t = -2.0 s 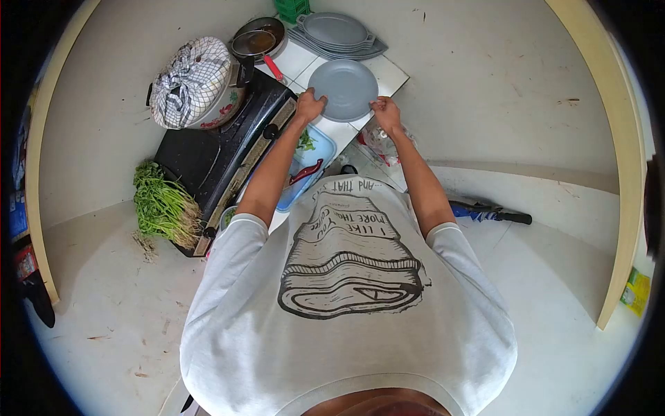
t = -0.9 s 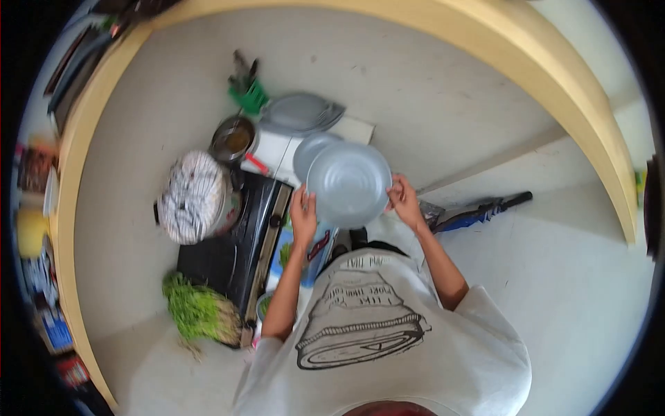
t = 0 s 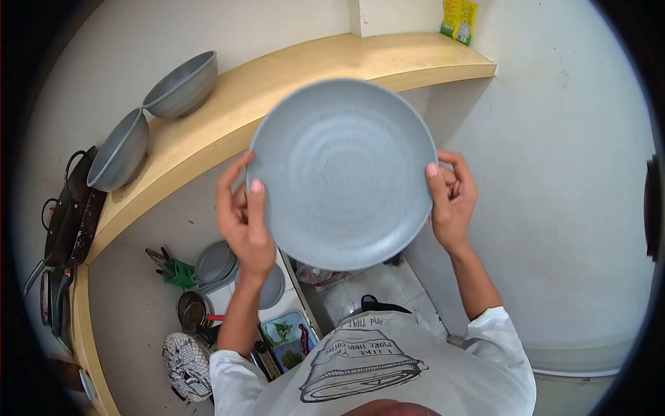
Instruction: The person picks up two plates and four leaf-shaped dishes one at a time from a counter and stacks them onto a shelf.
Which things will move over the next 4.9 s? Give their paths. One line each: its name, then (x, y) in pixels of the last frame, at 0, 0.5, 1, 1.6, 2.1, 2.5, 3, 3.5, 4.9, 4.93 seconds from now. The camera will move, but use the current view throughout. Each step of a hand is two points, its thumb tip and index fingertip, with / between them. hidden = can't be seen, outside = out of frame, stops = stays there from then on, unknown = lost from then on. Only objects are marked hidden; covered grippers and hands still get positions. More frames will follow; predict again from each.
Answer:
round gray plate: (343, 174) (342, 39) (324, 45) (313, 55) (311, 55) (308, 53) (306, 69) stops
round gray plate: (272, 286) (272, 286) (272, 286) (272, 286) (272, 286) (272, 286) (272, 286) (272, 286) (259, 280) (258, 279)
left hand: (254, 185)/(244, 160) (270, 37)/(275, 31) (261, 56)/(259, 50) (257, 69)/(247, 64) (281, 81)/(242, 61) (274, 78)/(240, 63) (227, 207)/(232, 200) (251, 289)/(244, 285) (247, 292)/(239, 299) (246, 292)/(238, 299)
right hand: (432, 168)/(429, 160) (407, 22)/(402, 26) (378, 33)/(374, 27) (366, 37)/(365, 34) (362, 46)/(375, 31) (358, 55)/(371, 34) (370, 170)/(374, 161) (318, 257)/(320, 251) (279, 278)/(280, 269) (279, 277)/(280, 268)

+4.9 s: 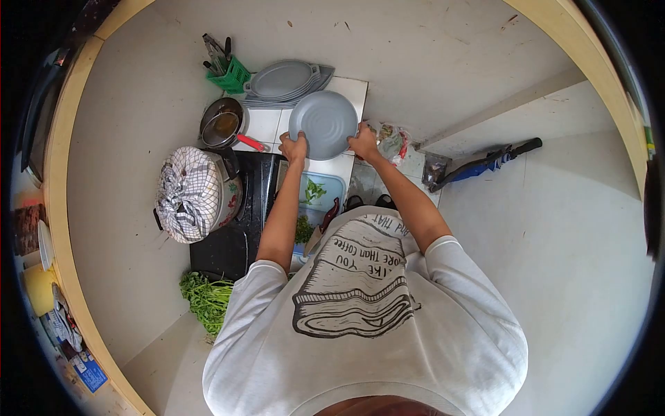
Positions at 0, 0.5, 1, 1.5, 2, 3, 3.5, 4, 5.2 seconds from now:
round gray plate: (323, 125) (366, 130) (473, 172) (613, 208) hidden hidden hidden hidden hidden
left hand: (302, 132)/(286, 133) (329, 130)/(327, 134) (428, 155)/(428, 143) (590, 177)/(582, 143) unknown
right hand: (351, 138)/(357, 130) (402, 146)/(403, 135) (500, 196)/(494, 203) (612, 254)/(603, 247) unknown

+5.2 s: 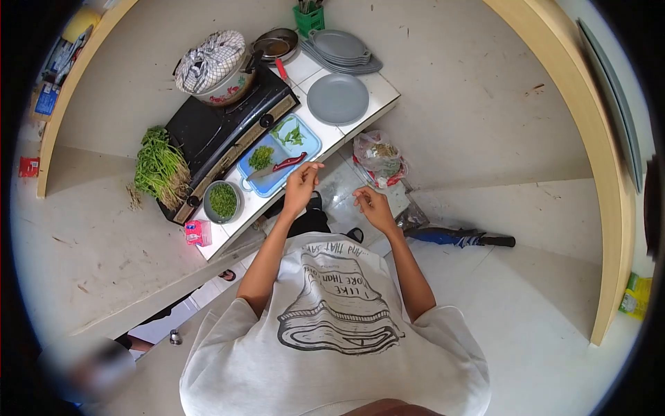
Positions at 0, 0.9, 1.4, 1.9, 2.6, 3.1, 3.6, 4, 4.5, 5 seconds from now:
round gray plate: (338, 99) (330, 91) (329, 89) (332, 95) (354, 133) (440, 215) (579, 260) hidden hidden (620, 107)
left hand: (316, 167)/(323, 169) (315, 107)/(309, 107) (320, 104)/(311, 104) (314, 105)/(308, 100) (321, 117)/(322, 120) (389, 163)/(378, 171) (586, 154)/(548, 155) unknown
right hand: (358, 195)/(356, 195) (355, 122)/(362, 124) (350, 120)/(360, 120) (350, 126)/(358, 122) (389, 166)/(397, 161) (469, 257)/(467, 250) (571, 354)/(578, 333) unknown

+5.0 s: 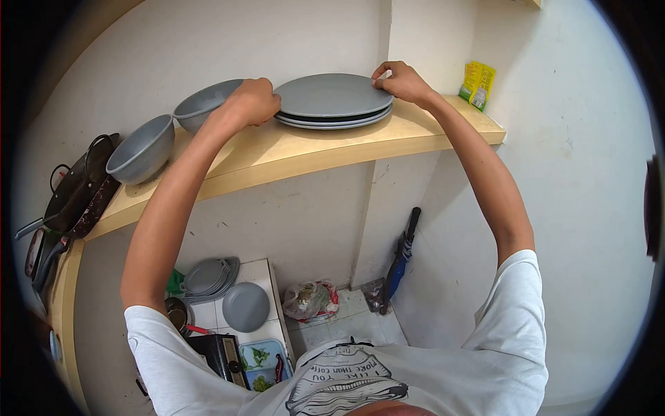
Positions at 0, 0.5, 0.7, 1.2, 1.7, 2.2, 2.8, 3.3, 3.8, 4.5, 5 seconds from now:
round gray plate: (245, 307) (245, 307) (245, 307) (245, 307) (245, 307) (245, 307) (255, 305) (255, 306) (262, 310) (313, 294) (361, 268)
left hand: (274, 98)/(259, 114) (284, 97)/(256, 110) (289, 92)/(264, 115) (294, 112)/(268, 111) (283, 311)/(285, 309) (249, 345)/(247, 342) (243, 325)/(245, 328) (242, 322)/(241, 328) (235, 325)/(233, 324) (281, 314)/(287, 323) (325, 299)/(326, 298)
right hand: (379, 84)/(379, 80) (374, 84)/(381, 84) (378, 104)/(382, 85) (406, 109)/(411, 74) (335, 305)/(332, 302) (311, 325)/(312, 327) (269, 305)/(273, 301) (271, 307)/(275, 301) (279, 311)/(278, 304) (350, 273)/(353, 280) (429, 246)/(426, 256)

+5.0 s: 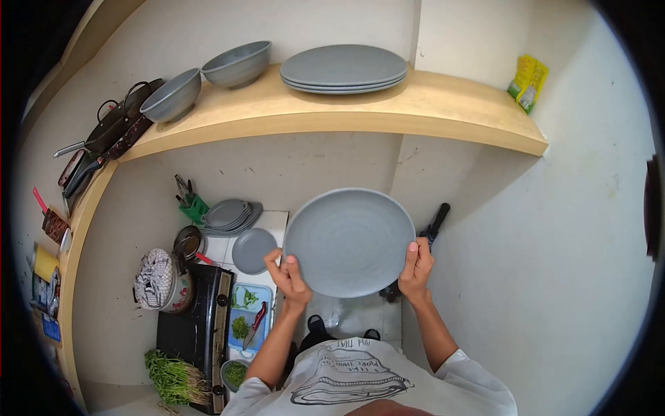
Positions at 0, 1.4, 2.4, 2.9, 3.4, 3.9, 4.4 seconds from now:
round gray plate: (349, 242) (346, 60) (350, 70) stops
left hand: (287, 257)/(291, 256) (289, 65)/(277, 56) (282, 273)/(283, 270) (267, 288)/(270, 286) (243, 282)/(237, 278) (248, 269)/(242, 270) (236, 264)/(235, 263)
right hand: (415, 243)/(410, 253) (404, 54)/(415, 67) (351, 259)/(357, 268) (326, 284)/(329, 291) (272, 260)/(273, 262) (270, 260)/(276, 255) (276, 262)/(278, 257)

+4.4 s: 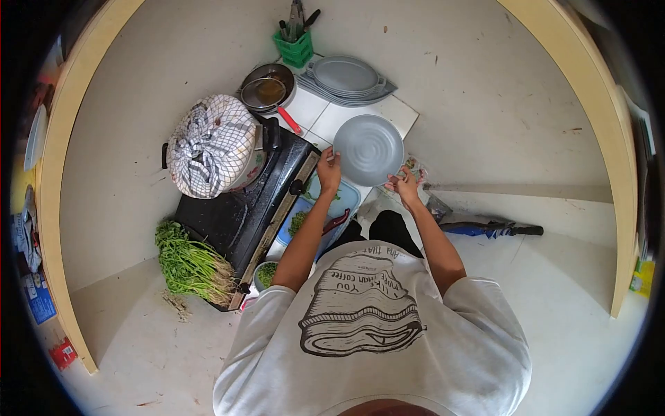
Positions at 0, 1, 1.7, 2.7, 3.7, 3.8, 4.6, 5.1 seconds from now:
round gray plate: (368, 150) (448, 199) (515, 279) hidden (646, 174) (646, 173) (647, 188) (647, 188)
left hand: (338, 153)/(335, 148) (420, 193)/(417, 192) (499, 288)/(500, 270) unknown
right hand: (390, 176)/(393, 168) (478, 223)/(478, 211) (529, 302)/(535, 286) unknown

